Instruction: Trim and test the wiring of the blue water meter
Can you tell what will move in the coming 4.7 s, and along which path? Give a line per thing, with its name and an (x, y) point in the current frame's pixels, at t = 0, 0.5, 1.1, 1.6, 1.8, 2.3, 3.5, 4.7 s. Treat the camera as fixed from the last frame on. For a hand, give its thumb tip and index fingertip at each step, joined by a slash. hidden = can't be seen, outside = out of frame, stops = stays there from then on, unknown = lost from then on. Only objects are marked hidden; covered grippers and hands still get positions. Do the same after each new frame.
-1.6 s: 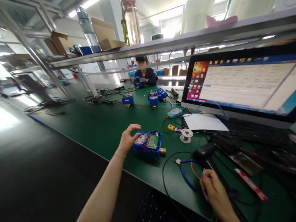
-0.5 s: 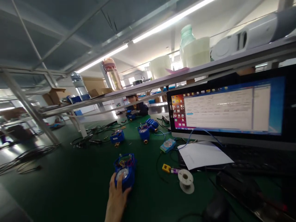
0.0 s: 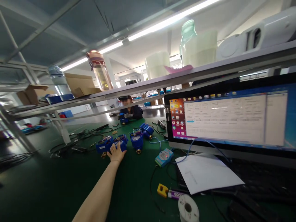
blue water meter: (120, 144) (118, 151) stops
left hand: (125, 149)/(121, 143) outside unknown

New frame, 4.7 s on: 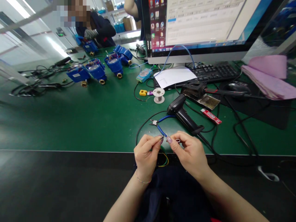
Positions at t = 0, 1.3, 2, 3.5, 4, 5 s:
right hand: (169, 139)/(168, 144) (170, 140)/(169, 139) (172, 142)/(168, 139) (173, 147)/(171, 151) (172, 150)/(166, 146) (175, 143)/(172, 141)

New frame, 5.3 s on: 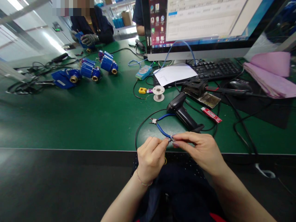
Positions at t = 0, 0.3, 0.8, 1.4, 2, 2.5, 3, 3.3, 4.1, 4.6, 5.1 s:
test cable with yellow and green clip leads: (165, 160) (165, 160) (162, 156) (157, 154) (158, 157) (159, 159) (161, 158) (162, 159) (162, 160) (163, 161) (163, 164)
small white wire connector: (172, 138) (172, 139) (166, 142) (162, 140) (160, 136) (160, 139) (164, 143) (165, 144) (166, 146) (166, 146) (164, 144)
left hand: (164, 144)/(169, 140) (168, 146)/(173, 147) (163, 139)/(162, 142) (153, 136)/(153, 139) (157, 140)/(157, 145) (158, 141)/(157, 148) (161, 145)/(161, 150) (162, 145)/(161, 151) (164, 148)/(162, 154) (165, 148)/(163, 154) (163, 150)/(161, 154)
right hand: (175, 142)/(172, 140) (172, 145)/(170, 144) (170, 144)/(167, 133) (163, 140)/(163, 142) (165, 138)/(161, 137) (164, 143)/(159, 141) (166, 145)/(164, 145) (166, 145)/(165, 146) (165, 145)/(168, 147) (167, 143)/(166, 149) (169, 143)/(166, 145)

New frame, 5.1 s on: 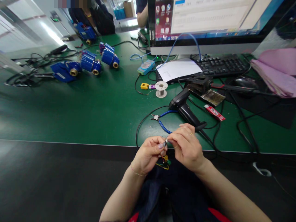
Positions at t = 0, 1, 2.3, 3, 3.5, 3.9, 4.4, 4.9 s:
test cable with yellow and green clip leads: (166, 160) (163, 155) stops
small white wire connector: (167, 141) (171, 138) (171, 139) (172, 138) (173, 141) (169, 141) (172, 139) (169, 142)
left hand: (166, 146)/(163, 151) (165, 143)/(167, 145) (165, 142)/(165, 147) (166, 143)/(165, 148) (166, 143)/(165, 149) (166, 144)/(165, 150) stops
right hand: (171, 139)/(169, 142) (174, 140)/(172, 143) (175, 141)/(172, 142) (178, 138)/(175, 140) (178, 141)/(176, 144) (177, 146)/(171, 142) (176, 139)/(173, 140) (179, 144)/(171, 143)

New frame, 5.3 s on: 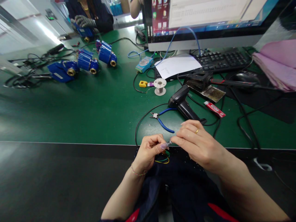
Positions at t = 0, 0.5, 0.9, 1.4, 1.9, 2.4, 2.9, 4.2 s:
test cable with yellow and green clip leads: (165, 155) (165, 156) (165, 155) (164, 155) (163, 153) (163, 154) (162, 154) (152, 141)
small white wire connector: (170, 142) (172, 142) (173, 142) (175, 141) (177, 141) (173, 141) (169, 141) (163, 84)
left hand: (168, 144)/(165, 151) (171, 146)/(166, 152) (172, 144)/(167, 151) (171, 143)/(168, 149) (160, 145)/(165, 141) (159, 144)/(163, 140) (157, 145)/(162, 141) (138, 124)/(139, 127)
right hand: (182, 141)/(173, 142) (183, 142)/(175, 143) (183, 138)/(177, 138) (184, 136)/(176, 138) (182, 141)/(179, 142) (178, 143)/(175, 143) (175, 143)/(171, 144) (164, 84)/(165, 87)

